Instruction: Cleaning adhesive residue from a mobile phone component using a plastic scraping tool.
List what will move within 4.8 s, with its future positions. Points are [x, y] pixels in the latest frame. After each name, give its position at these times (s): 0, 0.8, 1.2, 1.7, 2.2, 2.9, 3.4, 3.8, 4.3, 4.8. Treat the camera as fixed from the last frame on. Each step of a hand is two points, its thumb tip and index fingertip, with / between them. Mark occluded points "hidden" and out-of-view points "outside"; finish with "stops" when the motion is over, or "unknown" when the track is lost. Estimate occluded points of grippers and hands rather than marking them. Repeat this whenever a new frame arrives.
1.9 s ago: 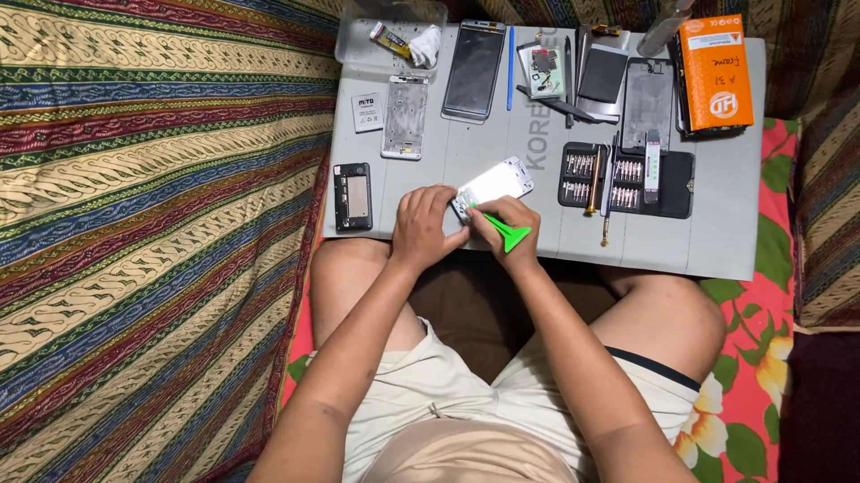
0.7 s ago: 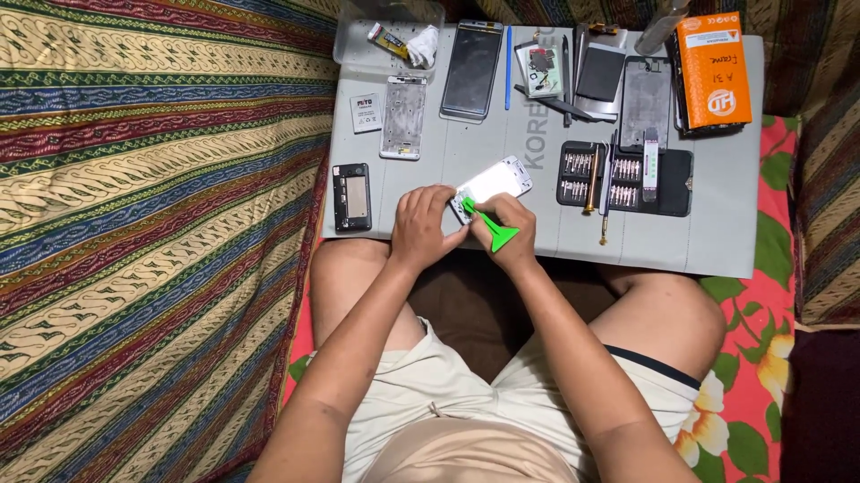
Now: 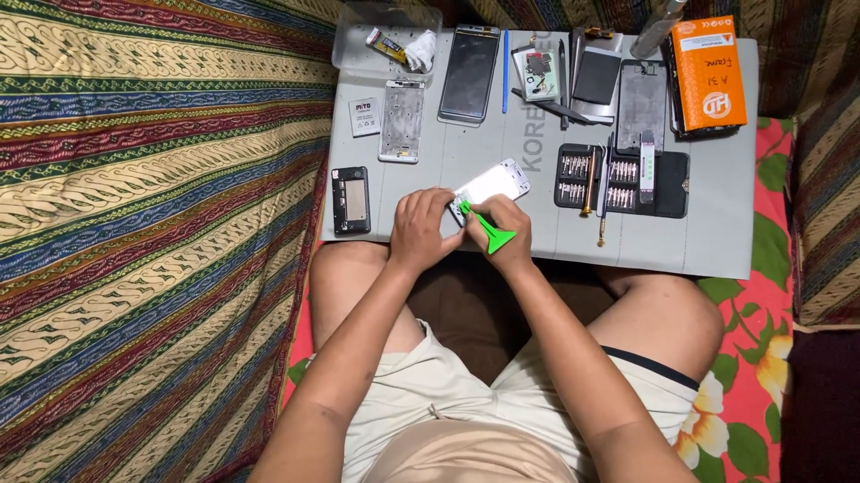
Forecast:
right hand: [469, 214]/[473, 212] [470, 211]/[476, 209] [469, 215]/[470, 207] [465, 212]/[470, 206] [470, 214]/[472, 214] [481, 221]/[485, 229] [479, 224]/[484, 231] [476, 215]/[475, 216] [470, 210]/[473, 216] [476, 219]/[483, 230]

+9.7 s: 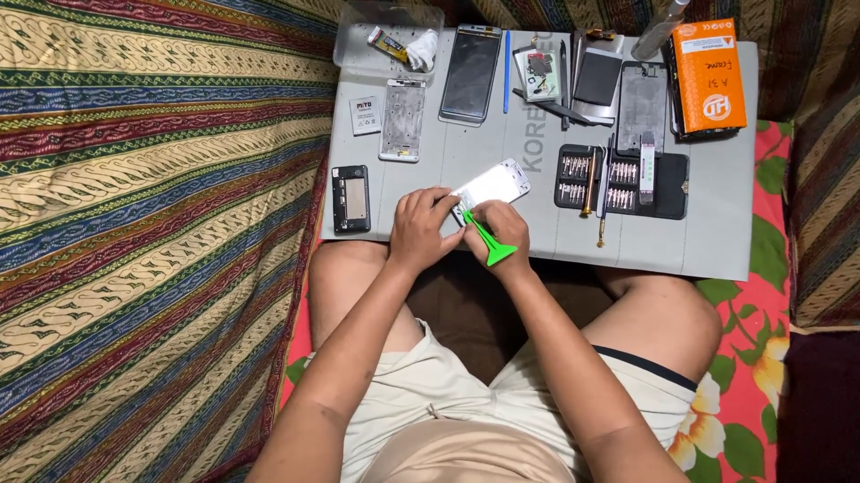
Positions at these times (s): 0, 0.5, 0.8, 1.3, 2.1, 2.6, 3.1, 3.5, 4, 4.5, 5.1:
right hand: [467, 221]/[475, 223] [470, 220]/[475, 221] [468, 219]/[474, 220] [467, 215]/[472, 215] [465, 215]/[470, 214] [460, 212]/[467, 209] [468, 218]/[474, 221] [458, 209]/[466, 206] [469, 218]/[472, 217] [468, 222]/[476, 224] [466, 216]/[471, 218]

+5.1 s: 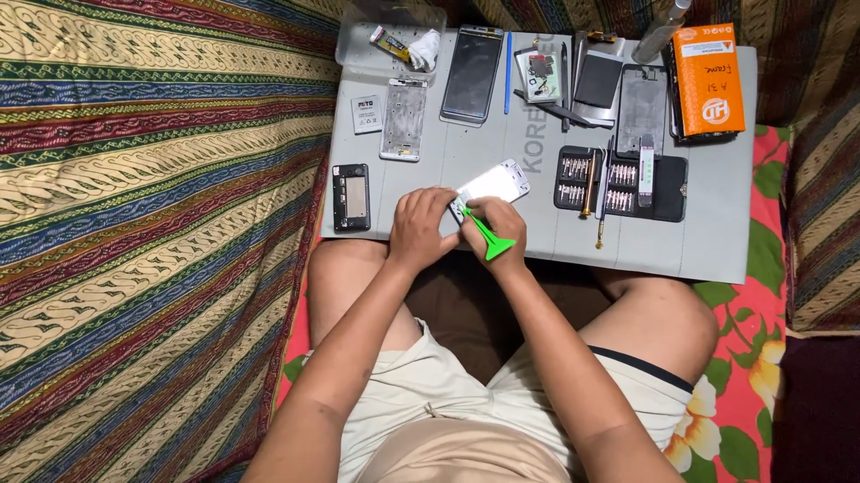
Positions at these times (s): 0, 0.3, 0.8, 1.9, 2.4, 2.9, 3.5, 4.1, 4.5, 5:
green plastic scraping tool: [488, 235] [501, 238] [526, 220] [520, 222] stops
right hand: [466, 215]/[471, 217] [479, 221]/[480, 228] [509, 206]/[507, 221] [497, 209]/[495, 221] stops

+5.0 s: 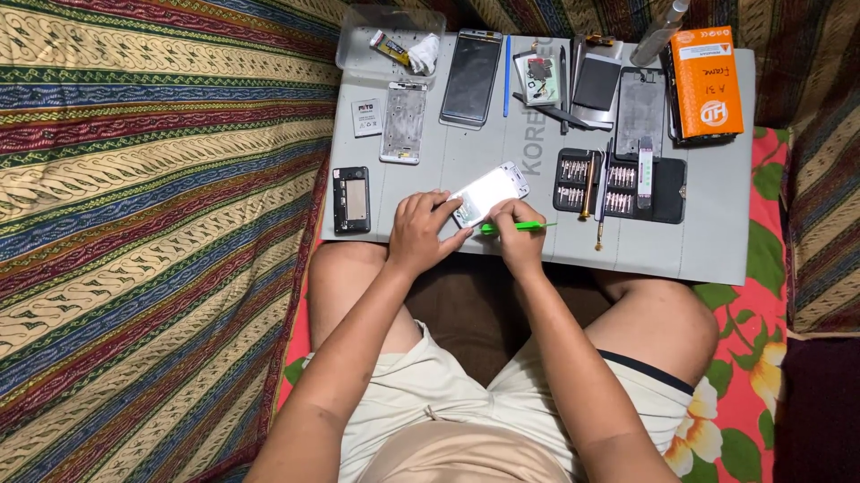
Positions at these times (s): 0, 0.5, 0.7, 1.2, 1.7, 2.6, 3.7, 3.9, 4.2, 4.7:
green plastic scraping tool: [516, 227] [515, 227] [515, 227] [514, 227] [517, 225] [501, 221] [489, 232] stops
right hand: [495, 213]/[494, 227] [496, 213]/[495, 228] [496, 213]/[495, 227] [494, 213]/[495, 228] [505, 204]/[491, 222] [481, 219]/[483, 211] [471, 217]/[474, 217] stops

